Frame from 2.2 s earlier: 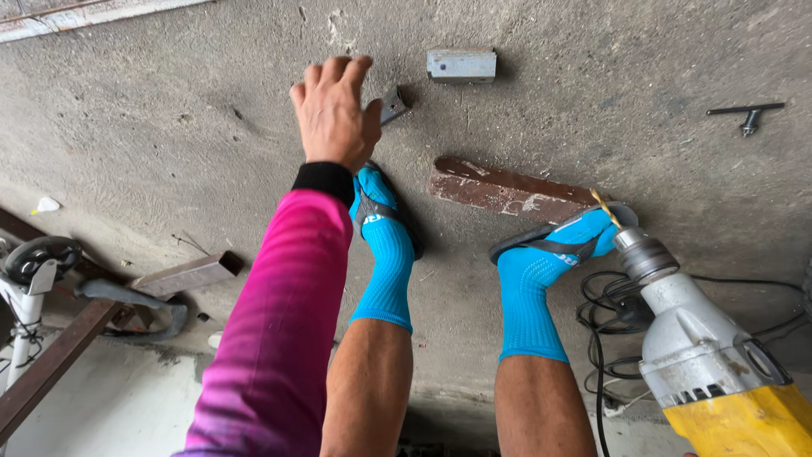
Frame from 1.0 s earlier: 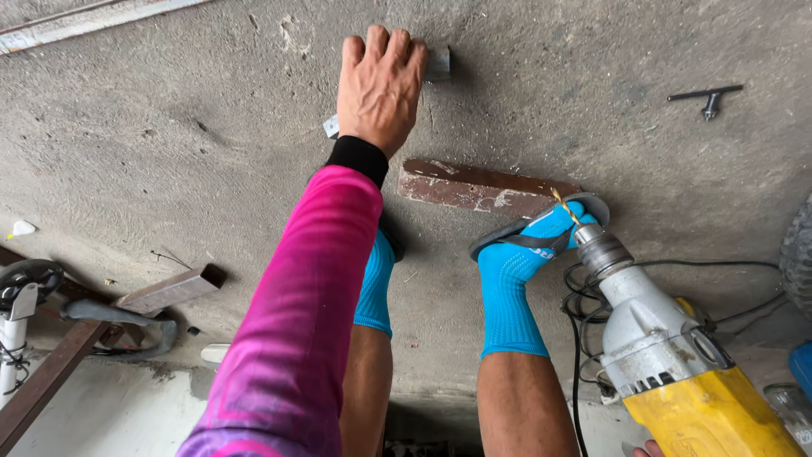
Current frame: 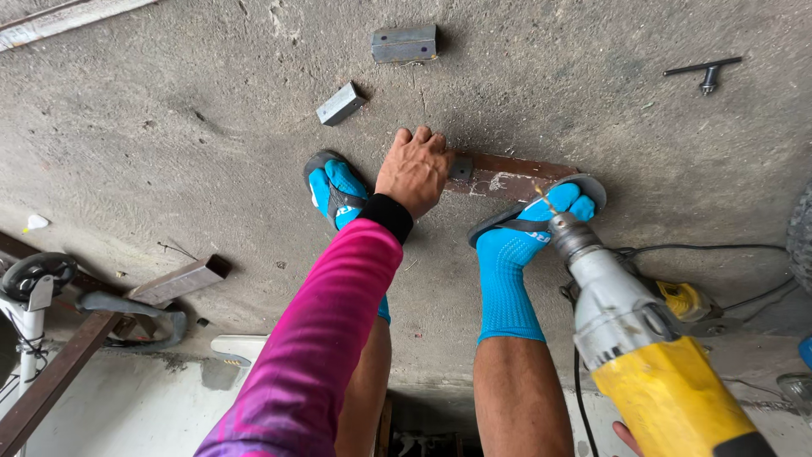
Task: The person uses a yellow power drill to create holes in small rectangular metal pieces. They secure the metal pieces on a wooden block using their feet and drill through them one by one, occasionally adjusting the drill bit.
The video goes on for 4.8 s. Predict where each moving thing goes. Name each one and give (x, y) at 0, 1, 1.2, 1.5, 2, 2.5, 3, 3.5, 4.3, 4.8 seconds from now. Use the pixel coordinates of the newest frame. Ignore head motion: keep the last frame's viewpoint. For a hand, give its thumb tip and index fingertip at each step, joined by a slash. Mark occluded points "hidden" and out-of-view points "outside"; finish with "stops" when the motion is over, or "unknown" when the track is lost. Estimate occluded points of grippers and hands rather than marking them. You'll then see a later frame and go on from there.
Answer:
yellow power drill: (634, 340) (527, 315) (525, 316) (520, 315) (520, 312) (503, 308) (487, 303) (483, 308) (476, 305) (476, 302)
left hand: (444, 164)/(443, 164) (439, 168)/(451, 162) (439, 167)/(451, 162) (438, 168)/(451, 162) (442, 164)/(451, 161) (438, 164)/(446, 157) (442, 145)/(437, 141) (420, 178)/(411, 165) (487, 332)/(431, 282) (486, 328)/(433, 278)
right hand: (636, 392)/(688, 320) (569, 404)/(610, 345) (567, 407)/(609, 348) (560, 406)/(605, 345) (560, 406)/(610, 343) (530, 429)/(575, 344) (503, 406)/(551, 315) (496, 411)/(540, 329) (486, 407)/(527, 332) (482, 404)/(526, 324)

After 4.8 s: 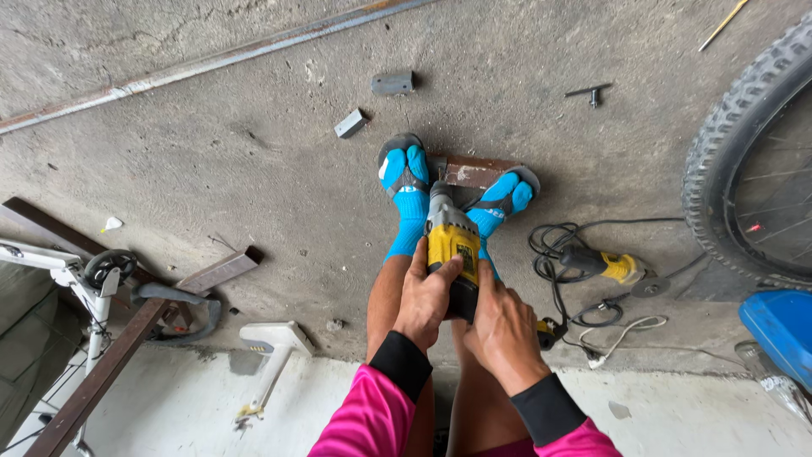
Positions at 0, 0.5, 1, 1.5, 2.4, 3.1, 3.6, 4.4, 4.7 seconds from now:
right hand: (461, 318)/(486, 257) (474, 314)/(492, 254) (481, 312)/(494, 251) (483, 310)/(494, 252) (461, 314)/(491, 256) (474, 306)/(490, 256) (484, 309)/(494, 258) (465, 311)/(493, 258) (465, 308)/(494, 257)

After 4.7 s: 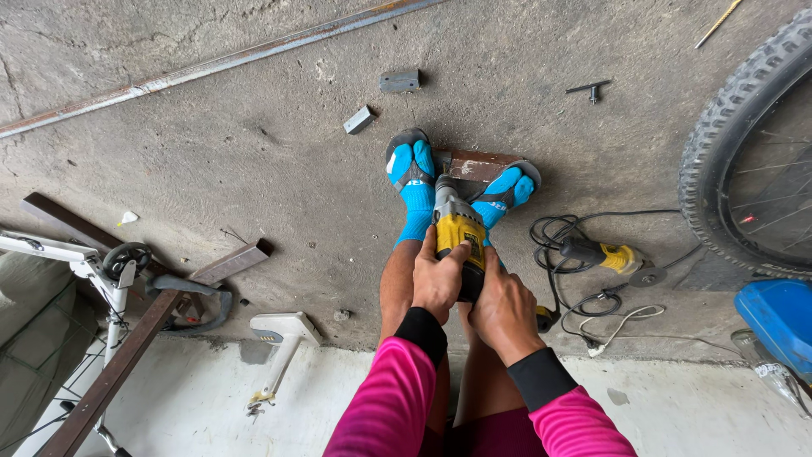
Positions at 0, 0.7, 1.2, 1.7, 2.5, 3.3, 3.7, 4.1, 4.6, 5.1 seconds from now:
right hand: (467, 295)/(494, 245) (476, 294)/(494, 245) (484, 292)/(492, 244) (482, 293)/(494, 243) stops

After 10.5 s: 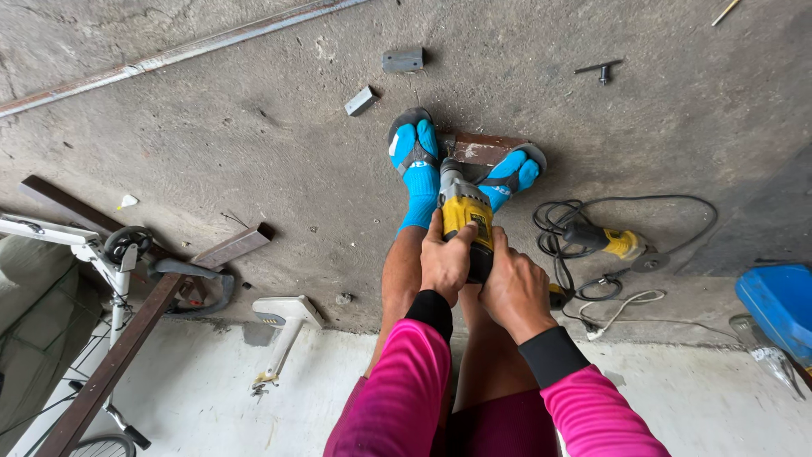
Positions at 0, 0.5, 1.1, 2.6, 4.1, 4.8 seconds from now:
yellow power drill: (466, 218) (465, 217) (466, 216) (639, 280) (624, 286) (576, 286)
gray metal angle piece with holes: (445, 141) (445, 141) (445, 141) (438, 131) hidden (353, 94)
gray metal angle piece with holes: (403, 60) (403, 60) (403, 60) (403, 60) (409, 39) (443, 132)
left hand: (472, 226)/(435, 213) (469, 221)/(441, 209) (472, 226)/(441, 212) (440, 135)/(435, 136) (401, 44)/(402, 32) (434, 137)/(437, 137)
right hand: (494, 279)/(503, 228) (494, 276)/(501, 222) (487, 273)/(498, 227) (506, 166)/(512, 158) (515, 169)/(521, 165) (507, 166)/(513, 163)

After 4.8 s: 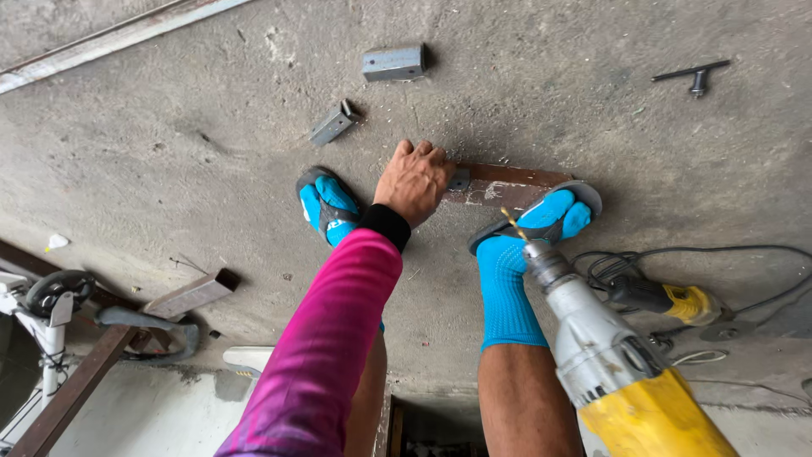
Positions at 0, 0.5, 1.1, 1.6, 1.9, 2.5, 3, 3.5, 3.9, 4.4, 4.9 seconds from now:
yellow power drill: (622, 381) (541, 331) (526, 327) (521, 324) (514, 323) (494, 319) (494, 315) (494, 317) (483, 311) (468, 329) (477, 312)
left hand: (440, 176)/(443, 174) (434, 176)/(447, 166) (432, 177)/(445, 168) (431, 172)/(444, 169) (436, 174)/(445, 170) (422, 177)/(443, 160) (430, 174)/(441, 170) (428, 173)/(439, 169) (426, 162)/(420, 171) (445, 159)/(430, 153) (445, 157)/(427, 160)
right hand: (532, 213)/(538, 203) (590, 373)/(615, 345) (570, 398)/(605, 355) (557, 406)/(597, 354) (544, 412)/(586, 354) (514, 426)/(558, 353) (512, 427)/(558, 346) (516, 428)/(562, 351) (507, 425)/(539, 331) (489, 420)/(533, 329) (487, 408)/(533, 324)

